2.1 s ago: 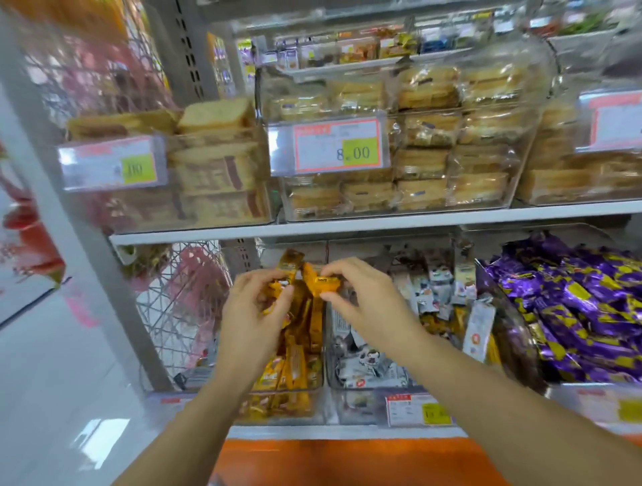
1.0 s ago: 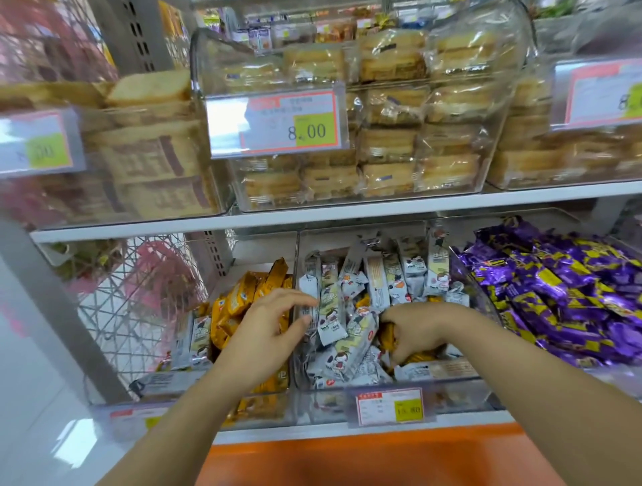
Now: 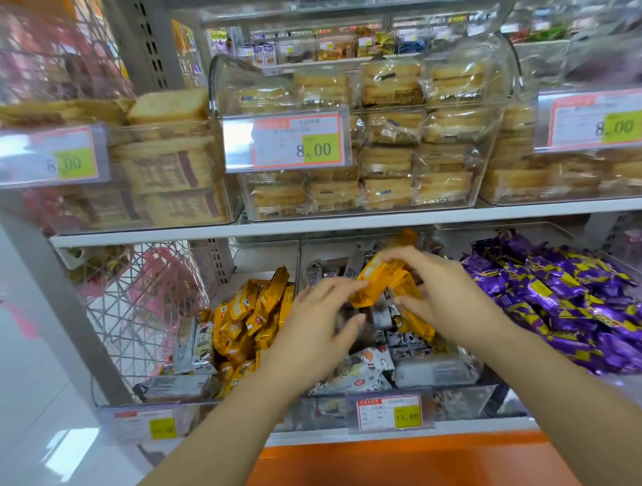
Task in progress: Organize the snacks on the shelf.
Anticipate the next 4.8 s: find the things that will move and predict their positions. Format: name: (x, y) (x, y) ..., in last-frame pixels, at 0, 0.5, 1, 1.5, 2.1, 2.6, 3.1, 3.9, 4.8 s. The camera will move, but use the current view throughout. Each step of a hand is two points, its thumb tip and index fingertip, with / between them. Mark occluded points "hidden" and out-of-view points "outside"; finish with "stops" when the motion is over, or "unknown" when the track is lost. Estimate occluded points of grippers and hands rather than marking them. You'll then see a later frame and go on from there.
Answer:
bunch of orange snack packets: (389, 281) (247, 284) (230, 368) stops
white snack packet: (176, 387) (176, 387) (174, 386) (172, 385) (154, 338) (251, 291) (256, 310) (252, 332) (252, 332)
white snack packet: hidden hidden hidden hidden hidden hidden (221, 289) (231, 288) (191, 283)
left hand: (363, 312)/(371, 275) (247, 308)/(241, 278) (206, 343)/(214, 334) (86, 347)/(100, 335) (59, 351)/(63, 338) (238, 290)/(240, 280) (213, 300)/(220, 295) (239, 284)/(236, 293) (205, 288)/(205, 283)
right hand: (392, 297)/(375, 255) (300, 293)/(278, 271) (250, 340)/(247, 339) (173, 392)/(160, 341) (142, 360)/(145, 333) (238, 307)/(233, 277) (265, 287)/(258, 280) (254, 296)/(248, 285) (276, 296)/(277, 283)

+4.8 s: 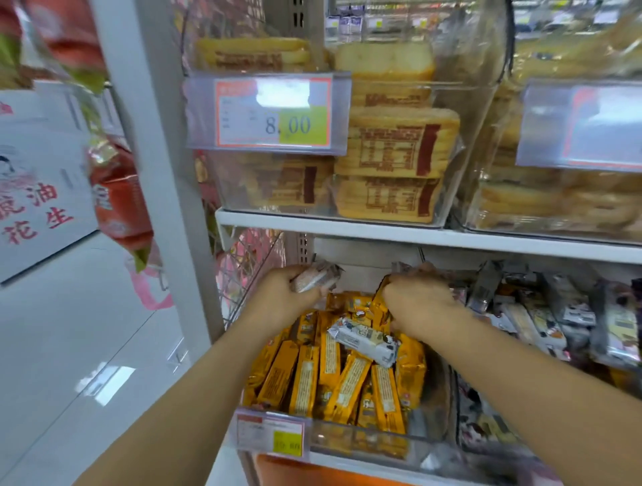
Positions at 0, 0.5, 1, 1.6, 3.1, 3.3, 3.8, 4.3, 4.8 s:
white snack packet: (363, 342) (361, 348) (343, 321) (401, 298) hidden hidden hidden hidden hidden
white snack packet: (316, 278) (290, 296) (285, 306) (326, 294) (531, 330) stops
orange snack packet: hidden hidden hidden hidden (592, 466) (607, 453) outside outside outside
left hand: (324, 285)/(321, 277) (304, 299)/(303, 290) (298, 309)/(297, 299) (341, 292)/(342, 285) (592, 463)/(585, 434) (613, 467)/(604, 433) outside outside/(626, 370) outside/(626, 356)
right hand: (396, 305)/(395, 290) (364, 324)/(352, 318) (361, 343)/(344, 328) (387, 320)/(378, 289) outside outside outside outside outside

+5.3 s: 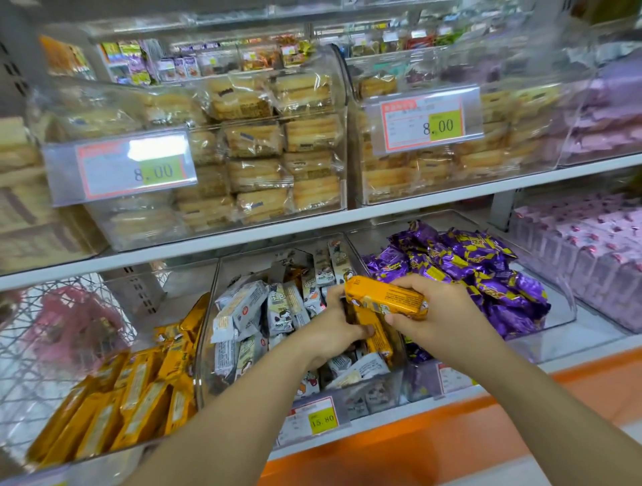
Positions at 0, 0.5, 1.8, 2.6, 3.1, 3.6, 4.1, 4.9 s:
orange snack packet: (385, 298) (389, 294) (145, 352) hidden hidden hidden hidden hidden
orange snack packet: (373, 331) (374, 330) (91, 382) hidden hidden hidden hidden hidden
orange snack packet: hidden hidden hidden hidden (331, 262) (331, 262) (331, 262) (344, 275)
left hand: (375, 328)/(355, 289) (377, 330)/(354, 274) (160, 339)/(165, 311) (342, 293)/(345, 263) (336, 308)/(344, 264) (330, 296)/(338, 267) (316, 318)/(324, 303) (348, 296)/(352, 269)
right hand: (384, 314)/(384, 295) (388, 311)/(387, 291) (225, 315)/(217, 306) (363, 298)/(349, 275) (364, 304)/(345, 285) (367, 330)/(350, 315) (379, 346)/(381, 344) (371, 287)/(366, 286)

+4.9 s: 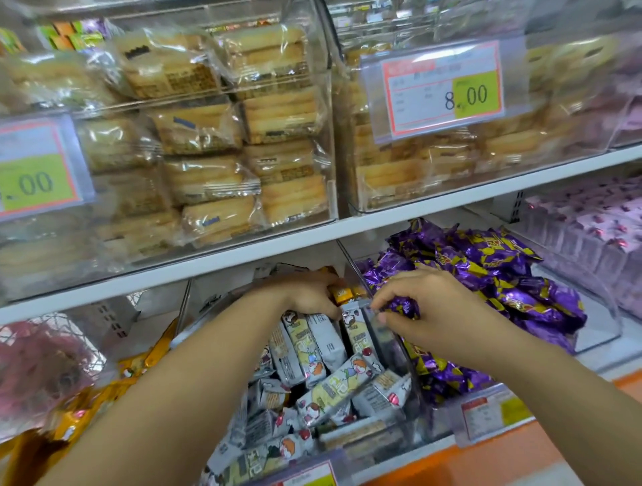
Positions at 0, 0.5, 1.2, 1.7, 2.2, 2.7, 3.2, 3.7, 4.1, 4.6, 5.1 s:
orange snack packet: (339, 291) (335, 270) (51, 417) hidden hidden hidden hidden hidden hidden hidden hidden
orange snack packet: hidden hidden (274, 295) (268, 286) (269, 283) (111, 342) hidden hidden hidden hidden hidden
orange snack packet: hidden hidden hidden hidden hidden hidden (288, 293) (306, 284) (315, 289) (303, 265) (127, 335)
left hand: (344, 314)/(348, 280) (346, 282)/(344, 265) (80, 425)/(112, 367) (150, 349)/(174, 327) (192, 330)/(204, 291) (119, 356)/(102, 330) (170, 326)/(184, 304) (307, 277)/(306, 262) (319, 296)/(310, 275) (307, 280)/(303, 272) (128, 313)/(126, 320)
right hand: (373, 310)/(367, 309) (364, 308)/(356, 304) (262, 340)/(260, 304) (265, 304)/(282, 280) (274, 280)/(283, 276) (278, 319)/(270, 283) (292, 330)/(285, 312) (322, 342)/(293, 321) (338, 340)/(311, 318) (314, 314)/(303, 312) (303, 344)/(305, 325)

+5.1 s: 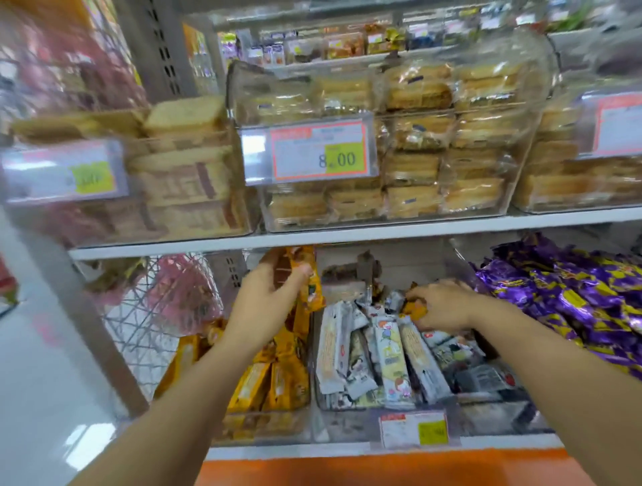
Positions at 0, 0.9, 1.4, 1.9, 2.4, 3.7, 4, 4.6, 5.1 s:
orange snack packet: (301, 276) (266, 303) hidden hidden hidden hidden hidden hidden hidden
orange snack packet: (414, 309) (397, 289) (260, 323) hidden hidden hidden hidden hidden hidden
orange snack packet: hidden hidden (406, 304) (406, 304) (406, 302) (291, 315) (291, 315) hidden hidden
orange snack packet: hidden hidden hidden hidden hidden (379, 295) (388, 302) (382, 296) (238, 317)
left hand: (311, 259)/(305, 265) (265, 283)/(247, 272) (222, 325)/(222, 309) (322, 292)/(330, 284) (333, 286)/(340, 281) (268, 317)/(260, 297) (280, 307)/(279, 293) (360, 309)/(361, 265) (253, 327)/(229, 309)
right hand: (410, 320)/(408, 306) (397, 286)/(398, 272) (254, 329)/(252, 296) (407, 292)/(401, 270) (400, 308)/(400, 288) (401, 307)/(388, 296) (399, 307)/(387, 290) (385, 302)/(385, 283) (407, 291)/(401, 286)

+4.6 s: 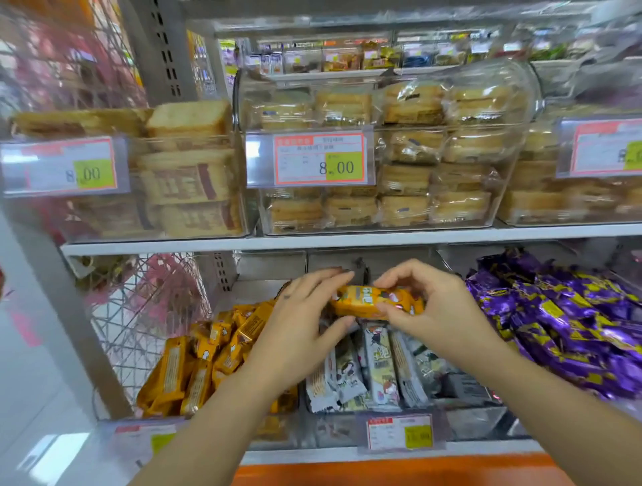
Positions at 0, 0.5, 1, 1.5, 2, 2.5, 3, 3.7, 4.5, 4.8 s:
orange snack packet: (375, 302) (230, 320) hidden hidden hidden hidden hidden hidden hidden hidden
orange snack packet: hidden hidden (421, 300) (421, 300) (421, 300) (413, 310) (423, 310) (435, 310) (343, 292) (222, 315)
left hand: (353, 314)/(355, 271) (245, 329)/(220, 311) (398, 280)/(402, 272) (408, 302)/(416, 304) (419, 297)/(426, 299) (408, 322)/(408, 300) (427, 323)/(431, 306) (438, 320)/(449, 309) (335, 299)/(344, 277) (222, 328)/(224, 301)
right hand: (377, 308)/(378, 288) (398, 298)/(393, 294) (454, 292)/(442, 283) (477, 305)/(465, 293) (474, 305)/(460, 298) (473, 304)/(460, 297) (468, 303)/(456, 294) (462, 312)/(454, 296) (383, 312)/(372, 304) (312, 367)/(305, 321)

